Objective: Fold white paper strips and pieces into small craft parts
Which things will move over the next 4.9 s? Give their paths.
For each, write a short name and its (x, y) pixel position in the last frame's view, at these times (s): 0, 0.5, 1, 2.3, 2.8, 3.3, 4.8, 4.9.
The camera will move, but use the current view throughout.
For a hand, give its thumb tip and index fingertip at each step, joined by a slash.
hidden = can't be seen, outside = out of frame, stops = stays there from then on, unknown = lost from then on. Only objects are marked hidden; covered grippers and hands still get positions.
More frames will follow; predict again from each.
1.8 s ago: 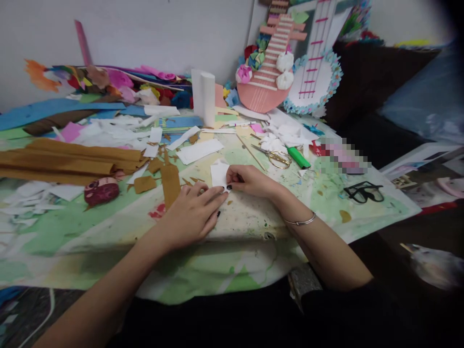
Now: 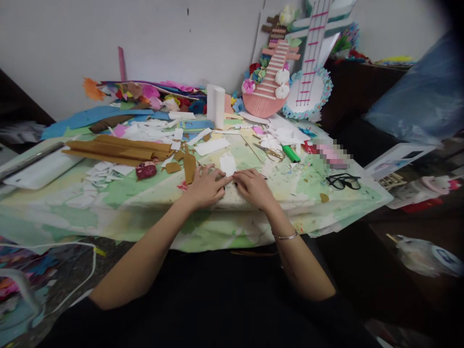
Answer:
small white paper piece: (228, 165) (228, 166) (228, 165) (227, 162) (227, 164) (230, 159) (225, 150) (227, 150)
short brown crepe paper strip: (190, 167) (190, 167) (190, 167) (190, 167) (182, 164) (172, 160) (179, 153) (179, 153)
left hand: (222, 187)/(233, 179) (222, 188)/(227, 176) (222, 188)/(228, 181) (223, 190)/(227, 184) (187, 161)/(189, 153) (197, 157)/(205, 147) (222, 147)/(219, 150) (224, 146)/(221, 151)
right hand: (238, 184)/(232, 179) (239, 184)/(232, 180) (236, 185)/(231, 182) (227, 171)/(224, 170) (233, 175)/(230, 174) (229, 173)/(225, 173) (227, 166)/(230, 140) (232, 162)/(230, 140)

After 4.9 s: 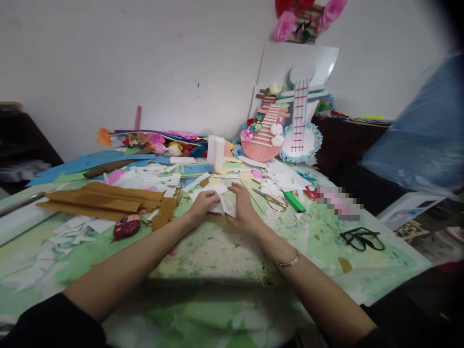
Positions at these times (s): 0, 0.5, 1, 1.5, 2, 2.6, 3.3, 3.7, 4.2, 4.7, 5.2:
small white paper piece: (223, 201) (222, 199) (223, 209) (223, 221) stops
left hand: (220, 198)/(217, 202) (219, 200)/(216, 204) (209, 210)/(217, 198) (204, 217)/(207, 217) (203, 223)/(209, 212) (211, 228)/(212, 227) (211, 224)/(213, 223) (210, 225)/(210, 229) (209, 225)/(209, 230) (211, 228)/(209, 230) (212, 228)/(210, 229)
right hand: (228, 214)/(227, 190) (237, 199)/(236, 200) (242, 213)/(239, 213) (244, 223)/(238, 225) (245, 225)/(239, 225) (245, 224)/(240, 223) (245, 225)/(240, 224) stops

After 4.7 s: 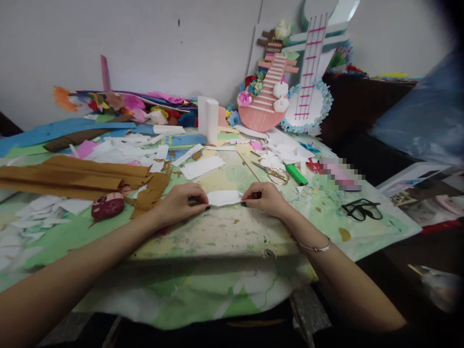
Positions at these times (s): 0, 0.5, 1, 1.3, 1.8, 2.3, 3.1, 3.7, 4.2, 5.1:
left hand: (207, 204)/(206, 206) (209, 204)/(207, 205) (211, 203)/(206, 205) (210, 203)/(204, 205) (209, 204)/(203, 206) (210, 204)/(204, 206) (207, 203)/(201, 202) (202, 205)/(206, 206) (208, 217)/(208, 219) (226, 229)/(219, 207)
right hand: (245, 203)/(242, 202) (244, 202)/(242, 201) (244, 202)/(243, 202) (243, 202)/(242, 202) (243, 201)/(243, 202) (242, 201)/(242, 201) (243, 202)/(242, 198) (247, 203)/(236, 203) (243, 210)/(237, 207) (245, 216)/(237, 203)

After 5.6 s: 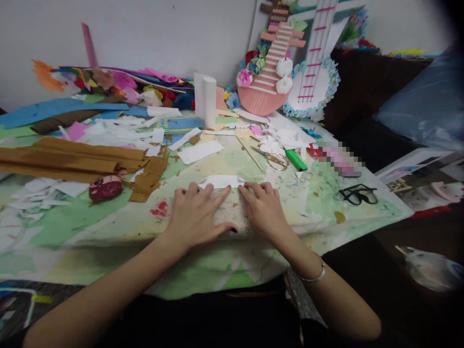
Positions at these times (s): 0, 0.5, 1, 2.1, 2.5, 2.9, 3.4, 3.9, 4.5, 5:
small white paper piece: (222, 182) (222, 182) (223, 181) (221, 183) (220, 183) (219, 181) (214, 185) (218, 196) (221, 197) (222, 198)
left hand: (233, 223)/(228, 187) (240, 214)/(221, 187) (232, 208)/(210, 192) (215, 199)/(207, 189) (212, 199)/(205, 190) (202, 195)/(201, 185) (203, 200)/(186, 165) (197, 193)/(197, 192) (198, 201)/(201, 202) (201, 202)/(203, 203)
right hand: (248, 201)/(239, 187) (252, 200)/(242, 187) (252, 200)/(242, 188) (208, 177)/(204, 180) (208, 179)/(202, 180) (209, 175)/(199, 181) (239, 178)/(229, 170) (243, 197)/(236, 199) (244, 202)/(241, 201) (244, 202)/(240, 201)

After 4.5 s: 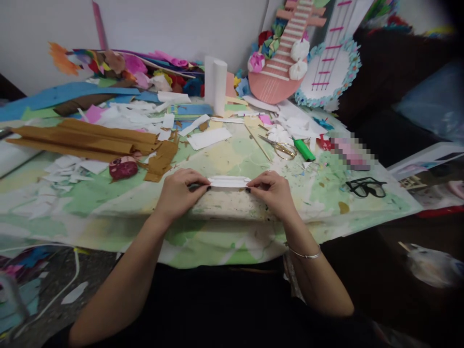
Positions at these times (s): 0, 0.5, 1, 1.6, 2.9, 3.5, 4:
left hand: (207, 184)/(210, 185) (210, 185)/(211, 186) (208, 185)/(209, 186) (210, 183)/(207, 187) (207, 189)/(217, 188) (229, 211)/(227, 187) (226, 213)/(216, 188)
right hand: (250, 188)/(247, 187) (250, 188)/(246, 187) (251, 186)/(247, 187) (251, 185)/(249, 188) (251, 186)/(243, 187) (241, 203)/(234, 184) (248, 202)/(241, 187)

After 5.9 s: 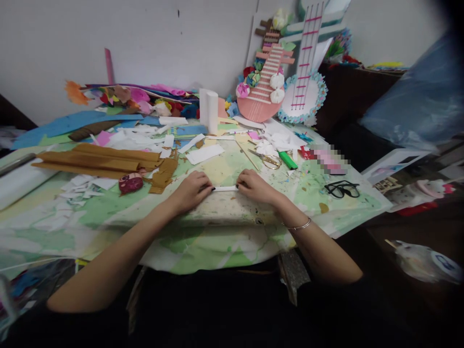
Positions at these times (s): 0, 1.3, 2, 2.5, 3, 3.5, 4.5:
small white paper piece: (225, 189) (223, 189) (224, 190) (222, 154) (223, 153) (231, 157) (228, 165)
left hand: (213, 188)/(211, 191) (210, 188)/(208, 189) (211, 187)/(210, 189) (209, 155)/(212, 158) (214, 157)/(214, 155) (223, 171)/(220, 171) (227, 176)/(235, 162)
right hand: (240, 185)/(239, 190) (239, 188)/(239, 191) (239, 191)/(238, 190) (232, 157)/(232, 157) (235, 150)/(236, 150) (238, 146)/(239, 147) (233, 153)/(232, 156)

